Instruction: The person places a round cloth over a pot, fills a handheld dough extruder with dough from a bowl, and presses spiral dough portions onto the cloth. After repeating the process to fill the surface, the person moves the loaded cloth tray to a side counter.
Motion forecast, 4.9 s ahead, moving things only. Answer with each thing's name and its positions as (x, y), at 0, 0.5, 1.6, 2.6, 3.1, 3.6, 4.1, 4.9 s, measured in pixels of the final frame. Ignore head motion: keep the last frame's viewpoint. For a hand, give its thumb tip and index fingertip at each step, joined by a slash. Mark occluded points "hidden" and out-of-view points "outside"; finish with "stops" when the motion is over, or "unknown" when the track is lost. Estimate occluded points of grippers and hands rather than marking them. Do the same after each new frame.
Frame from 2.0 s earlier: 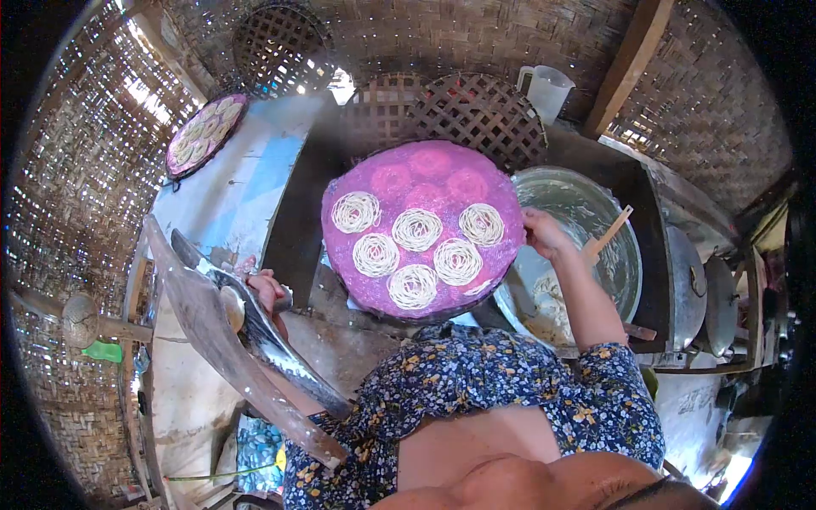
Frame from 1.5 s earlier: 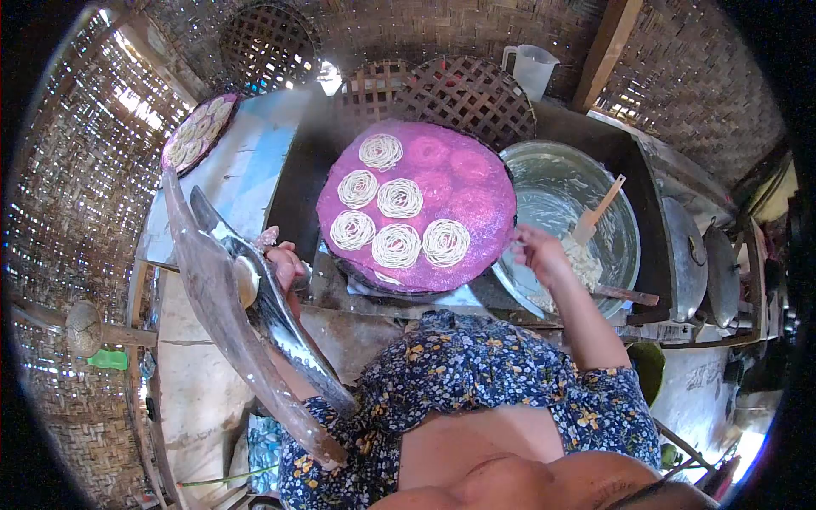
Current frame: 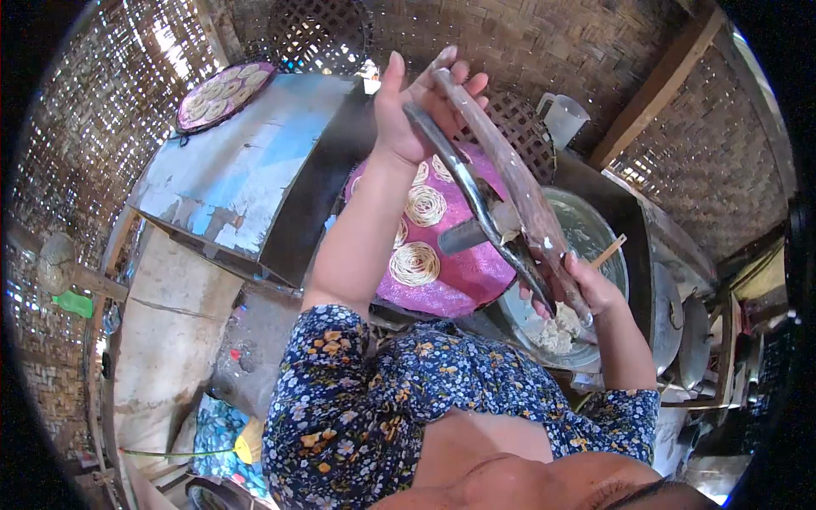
metal extruder barrel with handles: (482, 223) (465, 221) (477, 215) (523, 203) (527, 196) (490, 183) (494, 165) (506, 184)
wooden extruder plunger with handles: (525, 204) (492, 204) (511, 210) (546, 199) (556, 188) (510, 167) (513, 152) (525, 172)
left hand: (390, 58)/(457, 57) (377, 102)/(404, 120) (356, 78)/(391, 106) (486, 210)/(481, 209) (461, 143)/(468, 130) (397, 77)/(445, 67) (384, 61)/(434, 46) (385, 61)/(437, 58)
right hand: (574, 253)/(526, 263) (532, 240)/(523, 269) (551, 272)/(538, 255) (571, 254)/(560, 252) (585, 235)/(563, 252) (542, 190)/(536, 223) (549, 184)/(552, 212) (557, 209)/(560, 231)

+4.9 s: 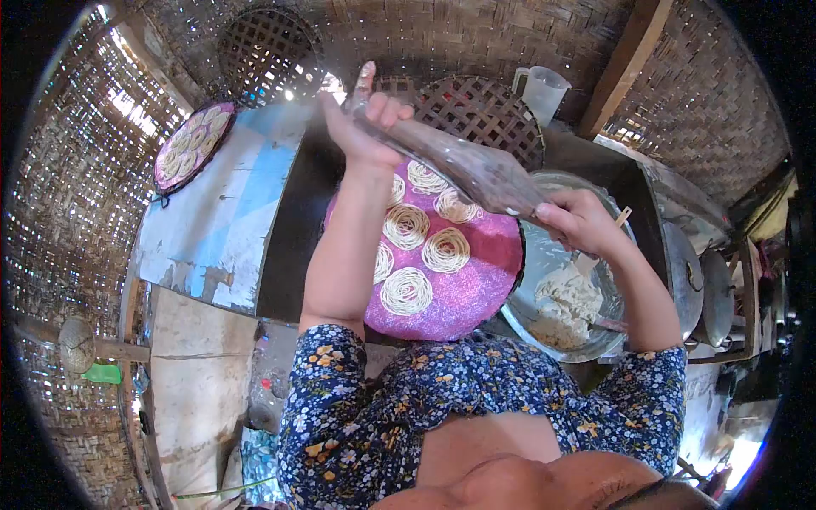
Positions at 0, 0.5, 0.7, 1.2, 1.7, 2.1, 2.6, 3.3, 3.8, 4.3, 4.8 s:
metal extruder barrel with handles: (472, 194) (492, 186) (496, 178) (514, 155) (538, 155) (534, 162) (551, 267) (550, 253) (501, 218) (360, 197) (323, 231)
wooden extruder plunger with handles: (491, 176) (513, 173) (514, 168) (535, 146) (564, 156) (567, 157) (622, 283) (631, 307) (624, 246) (476, 235) (433, 287)
left hand: (315, 91)/(368, 72) (424, 94)/(467, 102) (487, 150)/(488, 154) (467, 156)/(464, 167) (449, 190)/(444, 150) (528, 163)/(516, 147) (523, 266)/(524, 253) (529, 266)/(533, 254) (550, 214)/(554, 185) (344, 199)/(384, 168) (303, 260)/(338, 212)
right hand: (536, 208)/(546, 227) (550, 214)/(558, 229) (551, 209)/(554, 220) (563, 191)/(557, 204) (587, 206)/(571, 217) (581, 174)/(586, 145) (605, 285)/(631, 243) (661, 264)/(681, 245) (662, 279)/(665, 272) (602, 311)/(605, 314) (594, 321)/(596, 319)

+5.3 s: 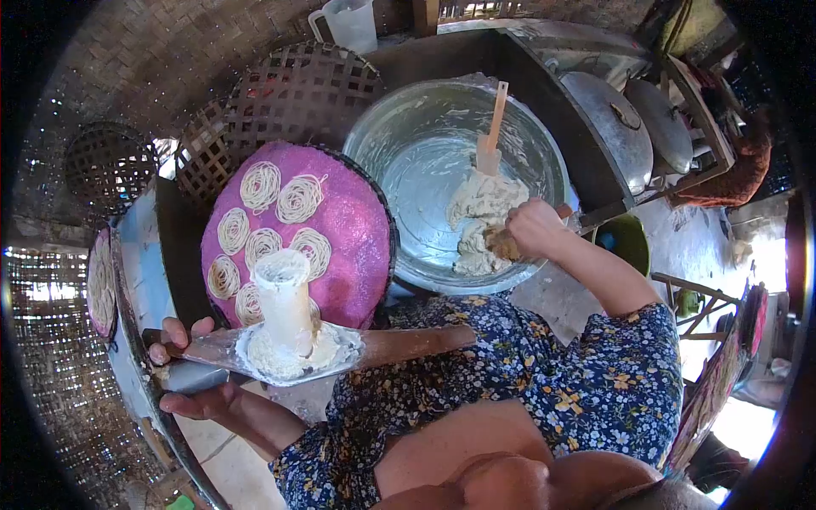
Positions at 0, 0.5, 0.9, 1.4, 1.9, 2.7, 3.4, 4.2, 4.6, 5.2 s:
metal extruder barrel with handles: (159, 374) (163, 381) (288, 183) (427, 151) (371, 102) (378, 115) (422, 137) (358, 91) (336, 92) (208, 151)
wooden extruder plunger with handles: (296, 339) (299, 331) (381, 211) (477, 189) (430, 187) (434, 197) (464, 201) (430, 168) (423, 190) (386, 226)
dough spatula with dark brown handle: (525, 227) (532, 231) (591, 181) (642, 142) (703, 205) (695, 181) (618, 196) (508, 153) (492, 221) (589, 160)
left hand: (168, 413)/(163, 344) (171, 406)/(162, 340) (316, 177)/(305, 153) (443, 173)/(433, 120) (350, 94)/(378, 79) (360, 96)/(387, 86) (439, 156)/(423, 118) (368, 96)/(374, 75) (339, 93)/(363, 86) (279, 165)/(269, 126)
right hand: (521, 235)/(523, 231) (531, 243)/(541, 234) (618, 209)/(598, 188) (671, 177)/(669, 109) (740, 240)/(761, 242) (703, 215)/(737, 205) (574, 223)/(582, 220) (539, 193)/(551, 173) (519, 227)/(529, 210) (606, 198)/(602, 182)

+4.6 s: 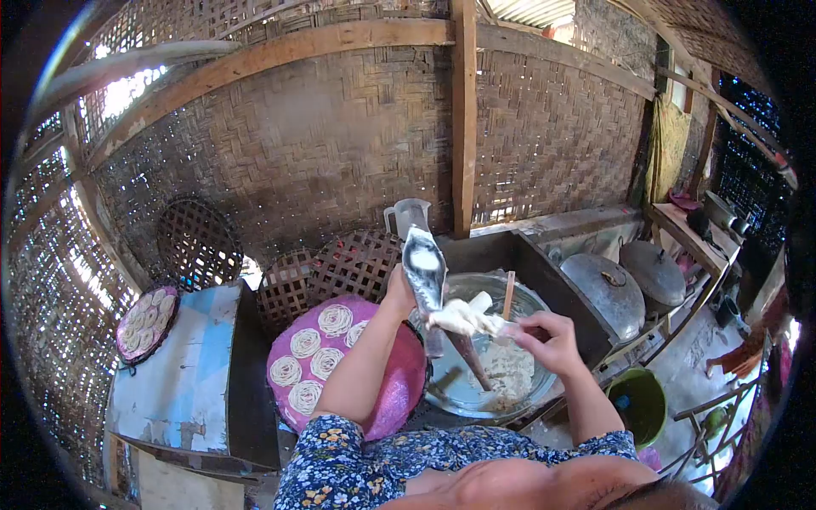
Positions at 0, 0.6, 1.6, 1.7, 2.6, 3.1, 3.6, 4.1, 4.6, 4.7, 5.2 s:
metal extruder barrel with handles: (423, 263) (364, 266) (334, 294) (332, 288) (450, 360) (384, 356) (273, 321) (315, 376) (378, 369) stops
wooden extruder plunger with handles: (464, 325) (448, 327) (394, 369) (401, 361) (449, 271) (412, 278) (413, 321) (500, 342) (438, 356) (427, 361) (399, 360)
dough spatula with dark brown handle: (502, 329) (554, 291) (485, 373) (489, 373) (488, 337) (528, 333) (540, 371) (534, 371) (523, 369) (523, 369) hidden
left hand: (425, 263)/(438, 262) (402, 285)/(398, 267) (337, 314)/(343, 295) (337, 308)/(343, 287) (455, 338)/(447, 328) (407, 323)/(389, 311) (317, 335)/(296, 308) (356, 378)/(370, 335) (399, 385)/(394, 362) (399, 389)/(392, 364) (402, 391)/(388, 353)
right hand: (517, 329)/(522, 321) (566, 309)/(564, 303) (498, 375)/(507, 365) (499, 376)/(509, 366) (499, 358)/(502, 353) (539, 345)/(548, 348) (494, 364)/(492, 352) (537, 351)/(478, 314) (440, 394)/(436, 329) (435, 401)/(423, 354) (414, 412)/(408, 328)

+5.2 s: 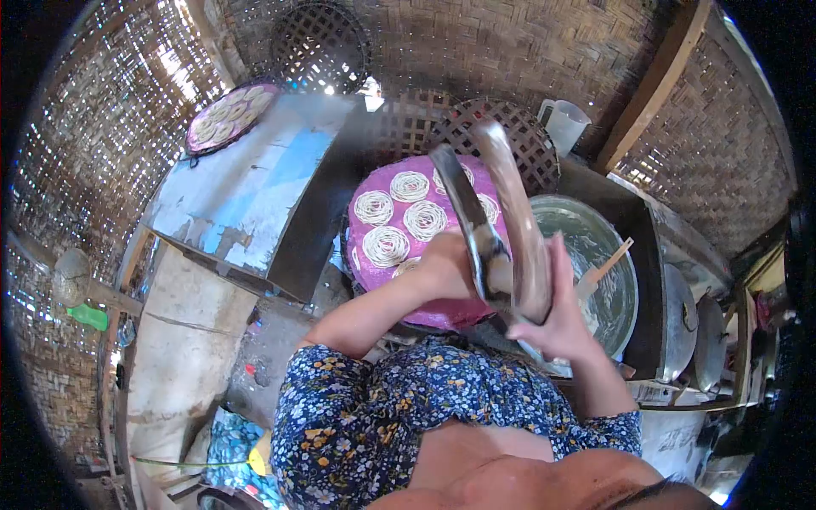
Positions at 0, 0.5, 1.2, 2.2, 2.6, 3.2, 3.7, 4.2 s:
metal extruder barrel with handles: (479, 255) (503, 289) (484, 272) (505, 300) (503, 298) (506, 266) (527, 245) (511, 245)
wooden extruder plunger with handles: (525, 265) (555, 268) (522, 271) (542, 307) (540, 307) (540, 278) (566, 253) (539, 231)
left hand: (491, 292)/(500, 244) (410, 162)/(456, 111) (363, 128)/(401, 145) (406, 143)/(433, 187) (483, 159)/(528, 186) (499, 249)/(499, 255) (488, 215)/(484, 174) (449, 109)/(484, 106)
right hand: (505, 330)/(554, 237) (584, 340)/(533, 313) (557, 344)/(538, 314) (567, 380)/(566, 328) (564, 366)/(569, 315) (565, 351)/(567, 304) (585, 333)/(572, 301) (573, 263)/(559, 296)

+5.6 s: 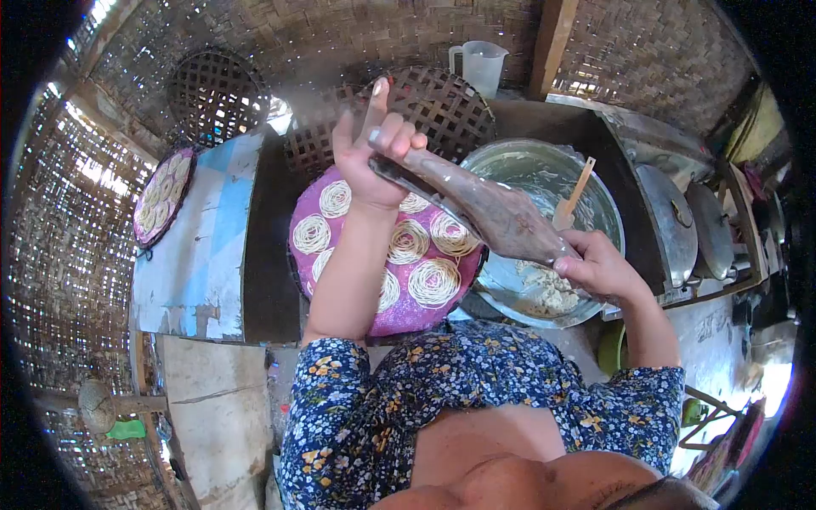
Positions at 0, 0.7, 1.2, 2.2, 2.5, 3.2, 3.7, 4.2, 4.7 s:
round woven tray with pink cloth: (388, 246) (388, 246) (388, 246) (388, 246) (388, 246) (358, 235) (325, 231) (221, 177) (228, 180)
metal extruder barrel with handles: (468, 227) (462, 184) (648, 202) (642, 299) (642, 299) (642, 299) hidden hidden hidden
wooden extruder plunger with handles: (506, 219) (491, 176) (673, 214) (649, 293) (649, 293) (649, 293) hidden hidden hidden
left hand: (351, 115)/(378, 86) (472, 187)/(481, 197) (434, 210)/(423, 178) (260, 269)/(247, 257) (266, 294)/(256, 285) (287, 269)/(271, 247) (255, 273)/(232, 243) (194, 290)/(165, 278) (194, 291)/(166, 277)
right hand: (555, 263)/(553, 255) (553, 239)/(551, 245) (681, 281)/(659, 279) (573, 289)/(590, 281) (658, 301)/(660, 301) (435, 289)/(435, 273) (439, 301)/(455, 272) (266, 184)/(274, 165) (269, 181)/(272, 176)

